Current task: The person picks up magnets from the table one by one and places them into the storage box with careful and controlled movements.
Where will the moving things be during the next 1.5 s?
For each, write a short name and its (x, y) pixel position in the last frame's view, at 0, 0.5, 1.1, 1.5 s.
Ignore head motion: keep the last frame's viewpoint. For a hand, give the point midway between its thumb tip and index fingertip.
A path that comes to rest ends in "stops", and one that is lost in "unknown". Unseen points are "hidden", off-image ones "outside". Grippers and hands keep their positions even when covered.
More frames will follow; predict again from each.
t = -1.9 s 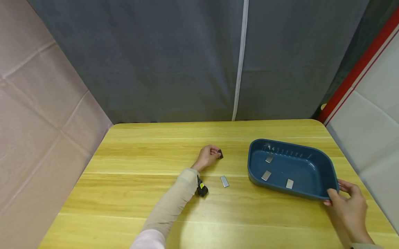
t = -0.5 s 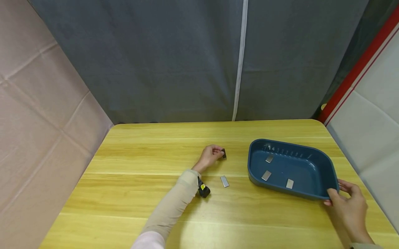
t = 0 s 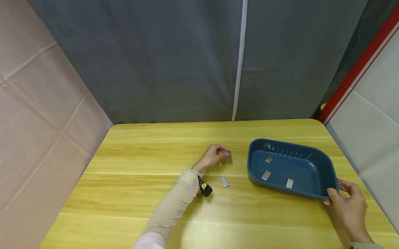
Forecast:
silver rectangular magnet: (229, 156) (235, 155) (244, 152) (251, 151)
left hand: (229, 154) (235, 153) (244, 151) (251, 149)

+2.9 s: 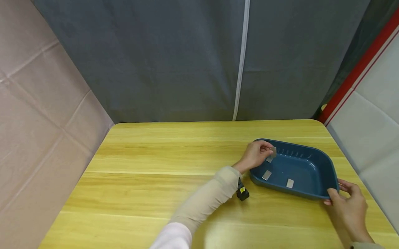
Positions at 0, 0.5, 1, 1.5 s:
silver rectangular magnet: (274, 152) (284, 156) (288, 156) (296, 154)
left hand: (274, 151) (286, 155) (290, 155) (297, 153)

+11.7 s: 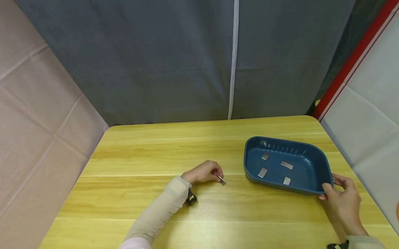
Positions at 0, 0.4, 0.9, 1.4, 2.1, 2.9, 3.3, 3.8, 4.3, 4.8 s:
silver rectangular magnet: (221, 179) (222, 178) (225, 172) (228, 167) (238, 159) (260, 150) (278, 152) (298, 162) (305, 167) (307, 171)
left hand: (221, 181) (221, 180) (223, 174) (225, 171) (235, 162) (259, 154) (275, 156) (297, 164) (306, 171) (306, 175)

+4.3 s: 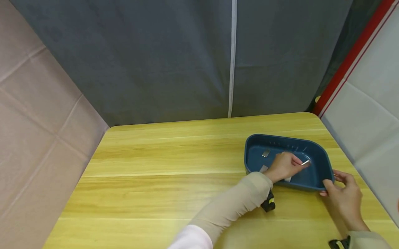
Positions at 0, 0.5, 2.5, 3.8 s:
silver rectangular magnet: (305, 164) (308, 168) hidden (308, 180)

